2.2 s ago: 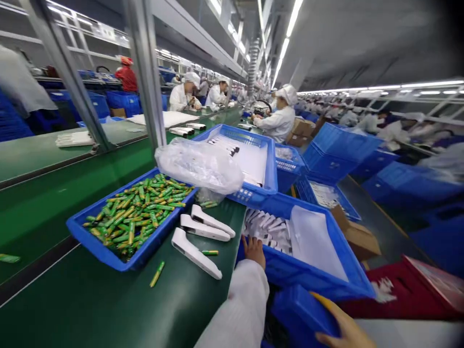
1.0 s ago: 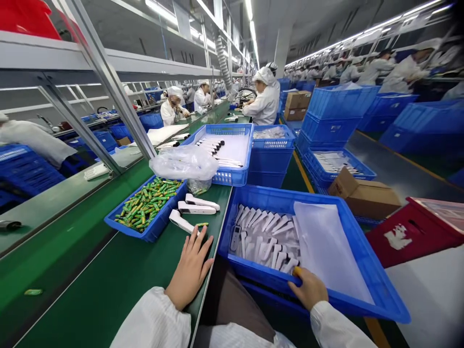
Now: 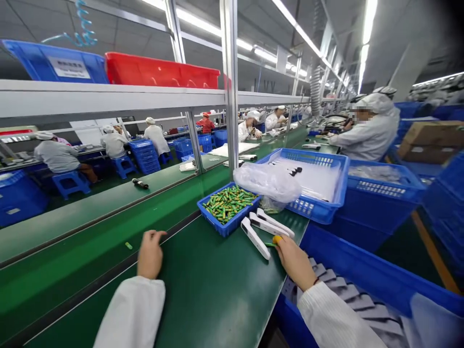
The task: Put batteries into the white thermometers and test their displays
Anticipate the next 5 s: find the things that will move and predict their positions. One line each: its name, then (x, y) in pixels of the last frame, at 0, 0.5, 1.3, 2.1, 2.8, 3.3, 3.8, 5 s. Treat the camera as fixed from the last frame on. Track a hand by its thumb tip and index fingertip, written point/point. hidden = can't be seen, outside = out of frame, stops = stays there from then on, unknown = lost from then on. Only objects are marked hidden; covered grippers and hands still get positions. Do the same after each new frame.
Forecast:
left hand: (159, 242)/(165, 235) (127, 241)/(123, 243) (192, 217)/(189, 208) (173, 269)/(178, 257) (173, 263)/(180, 253) unknown
right hand: (277, 241)/(274, 244) (230, 204)/(229, 202) (215, 248)/(209, 251) (247, 245)/(241, 243) (231, 244)/(231, 240) (232, 234)/(243, 223) (242, 221)/(247, 212) (228, 194)/(231, 191)

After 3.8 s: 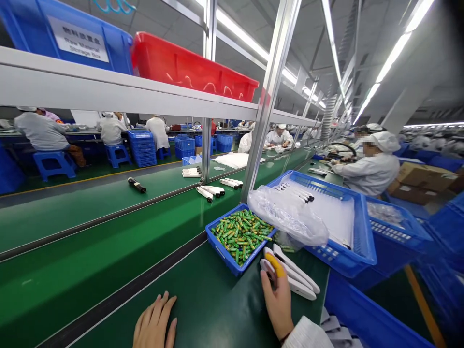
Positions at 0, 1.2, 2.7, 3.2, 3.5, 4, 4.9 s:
bunch of white thermometers: (210, 192) (210, 192) (160, 231) (243, 323) (246, 293) (256, 292) (256, 292)
white thermometer with black tip: (230, 184) (230, 184) (230, 184) (230, 184) (230, 184) (183, 202) (182, 347)
white thermometer with black tip: (233, 181) (233, 181) (233, 181) (233, 181) (233, 181) (189, 197) outside
right hand: (262, 267)/(265, 252) (240, 221)/(243, 216) (150, 241)/(154, 228) outside/(227, 325) (230, 307)/(233, 290) (187, 206)/(189, 200) outside

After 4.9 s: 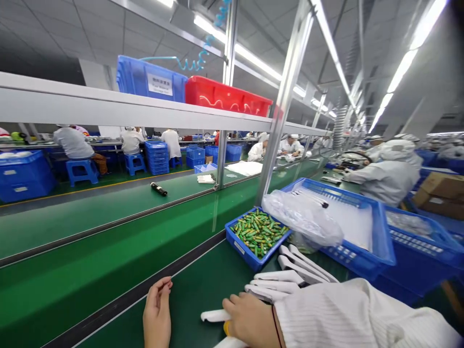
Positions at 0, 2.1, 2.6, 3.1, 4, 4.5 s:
white thermometer with black tip: (219, 315) hidden hidden (166, 287) (146, 310) (127, 306)
white thermometer with black tip: (231, 342) outside stops
green and gold battery: hidden hidden (228, 238) (197, 262) (172, 340) (157, 331)
green and gold battery: hidden hidden (235, 229) (211, 257) (190, 330) outside
right hand: outside/(236, 331) (243, 223)/(244, 223) (236, 235)/(218, 226) (200, 264)/(193, 252) (169, 320)/(162, 338) (160, 338)/(156, 342)

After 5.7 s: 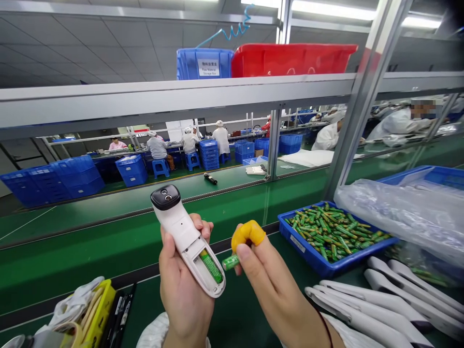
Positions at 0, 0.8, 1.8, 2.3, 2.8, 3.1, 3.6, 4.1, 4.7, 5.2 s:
white thermometer with black tip: (187, 242) (200, 240) (240, 278) (236, 266) (236, 266) hidden hidden hidden hidden hidden
white thermometer with black tip: outside outside outside outside (293, 292) (240, 258) (205, 267) (184, 266) (178, 259) (198, 255)
green and gold battery: (231, 262) (208, 274) hidden hidden hidden hidden hidden hidden hidden hidden
green and gold battery: hidden hidden hidden hidden (299, 206) (285, 221) (259, 249) (217, 297) (210, 276) (225, 289)
green and gold battery: hidden hidden hidden hidden (304, 213) (292, 228) hidden hidden (203, 285) (217, 294)
left hand: (167, 230)/(187, 220) (183, 222)/(204, 226) (241, 263)/(243, 250) (290, 303)/(284, 296) (299, 303)/(294, 293) (231, 223)/(239, 228) (192, 237)/(205, 233) (162, 232)/(194, 237) (157, 236)/(188, 238) (179, 229)/(208, 237)
right hand: (241, 245)/(234, 260) (200, 290)/(204, 267) (301, 231)/(301, 224) (298, 228)/(301, 226) (303, 201)/(303, 204) (295, 211)/(283, 207) (230, 288)/(221, 283) (247, 305)/(225, 281) (222, 331)/(210, 319) (213, 318)/(229, 302)

